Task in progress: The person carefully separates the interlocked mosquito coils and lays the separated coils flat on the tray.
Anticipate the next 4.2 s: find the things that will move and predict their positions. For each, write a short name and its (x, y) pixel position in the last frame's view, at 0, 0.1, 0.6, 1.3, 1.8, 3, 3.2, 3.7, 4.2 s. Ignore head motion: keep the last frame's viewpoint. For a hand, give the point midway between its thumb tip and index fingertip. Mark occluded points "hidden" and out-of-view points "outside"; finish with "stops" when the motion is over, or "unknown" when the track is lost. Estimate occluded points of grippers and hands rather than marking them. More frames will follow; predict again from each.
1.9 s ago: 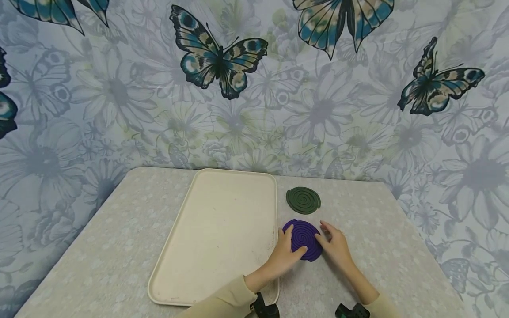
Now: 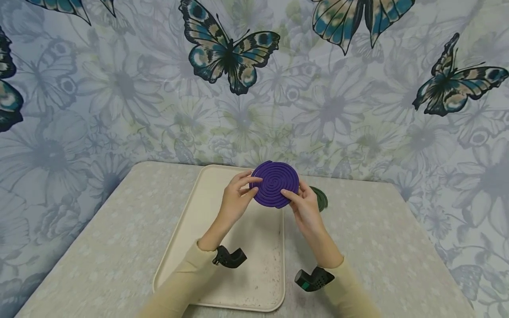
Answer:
purple mosquito coil: (274, 184) (275, 186) (272, 181) (269, 181) (268, 181) (264, 178) (260, 176) (258, 175) (255, 173)
purple mosquito coil: (274, 184) (275, 186) (274, 181) (274, 180) (278, 182) (279, 184) (278, 185) (283, 181) (285, 178)
left hand: (253, 184) (258, 187) (263, 186) (268, 192) (264, 188) (237, 173) (234, 172) (232, 171) (229, 170)
right hand: (279, 183) (279, 183) (273, 182) (274, 182) (279, 181) (282, 181) (284, 182) (294, 181) (296, 181)

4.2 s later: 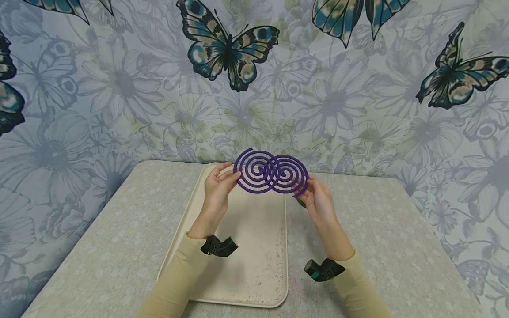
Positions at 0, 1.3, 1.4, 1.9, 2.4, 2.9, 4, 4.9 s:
purple mosquito coil: (256, 170) (231, 176) (229, 177) (226, 185) stops
purple mosquito coil: (286, 175) (282, 177) (281, 178) (275, 179) (263, 182) (258, 187) stops
left hand: (230, 167) (210, 176) (209, 177) (209, 182) (197, 181) (199, 179) (263, 185) (294, 190)
right hand: (298, 177) (296, 178) (295, 179) (290, 179) (275, 180) (267, 183) (300, 179) (320, 190)

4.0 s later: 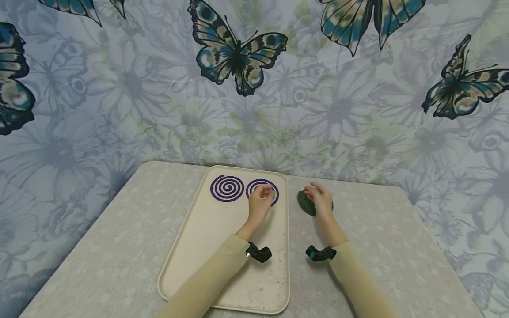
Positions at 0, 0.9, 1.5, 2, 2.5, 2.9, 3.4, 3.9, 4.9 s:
green mosquito coil: (314, 202) (318, 206) (315, 196) (298, 191) (281, 190) (297, 190) (309, 191) (300, 188) hidden
green mosquito coil: (314, 202) (318, 206) (315, 196) (298, 191) (281, 190) (297, 190) (309, 191) (301, 189) hidden
left hand: (266, 189) (298, 195) (287, 185) (265, 177) (249, 175) (265, 191) (270, 188) (272, 189) (274, 191)
right hand: (303, 184) (323, 196) (321, 189) (304, 184) (288, 185) (295, 183) (283, 186) stops

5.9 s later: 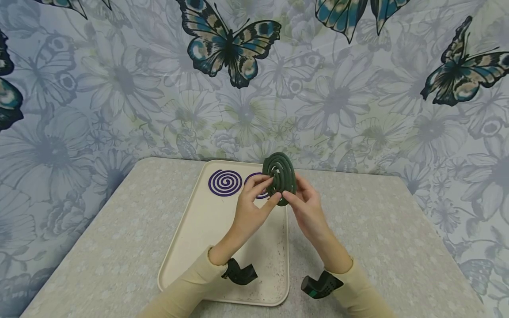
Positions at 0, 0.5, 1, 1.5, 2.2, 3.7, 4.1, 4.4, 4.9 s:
green mosquito coil: (278, 178) (271, 178) (269, 181) (273, 184) (275, 185) (273, 187) (271, 188) (273, 188) (269, 183)
left hand: (271, 187) (267, 184) (267, 185) (269, 191) (271, 193) (270, 188) (268, 189) (267, 187) (259, 178)
right hand: (277, 182) (269, 187) (270, 185) (276, 183) (278, 180) (278, 177) (278, 178) (280, 179) (289, 177)

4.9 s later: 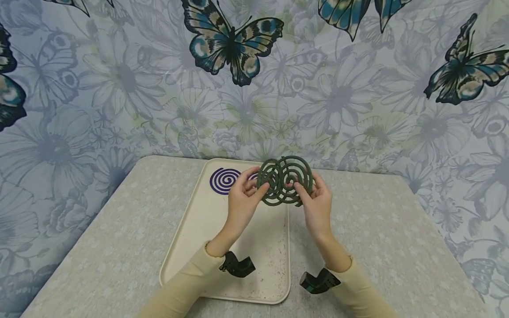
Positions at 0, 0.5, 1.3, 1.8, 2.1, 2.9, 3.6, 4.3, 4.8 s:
green mosquito coil: (271, 182) (263, 178) (265, 176) (267, 176) (271, 177) (265, 170) (264, 166) (265, 163) (260, 161)
green mosquito coil: (290, 180) (285, 182) (288, 181) (288, 180) (288, 180) (297, 173) (300, 170) (305, 171) (298, 169)
left hand: (261, 177) (252, 174) (255, 176) (258, 178) (264, 181) (255, 176) (248, 171) (245, 166) (239, 165)
right hand: (291, 176) (283, 183) (282, 182) (283, 180) (286, 177) (303, 170) (306, 167) (311, 165) (306, 169)

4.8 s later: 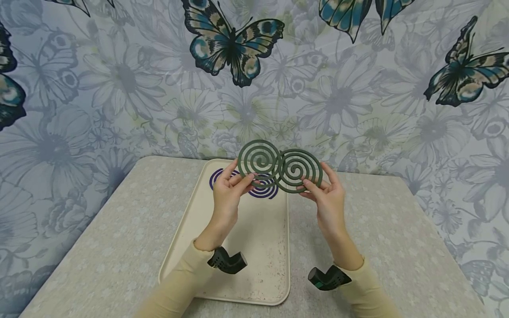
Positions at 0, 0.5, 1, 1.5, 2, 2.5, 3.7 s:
green mosquito coil: (260, 162) (258, 164) (259, 163) (255, 160) (254, 163) (237, 176) (222, 216)
green mosquito coil: (298, 170) (301, 174) (298, 174) (303, 172) (306, 170) (294, 177) (269, 215)
left hand: (239, 166) (235, 162) (238, 163) (231, 160) (229, 161) (218, 169) (206, 209)
right hand: (306, 170) (309, 169) (306, 171) (312, 169) (315, 167) (302, 172) (271, 206)

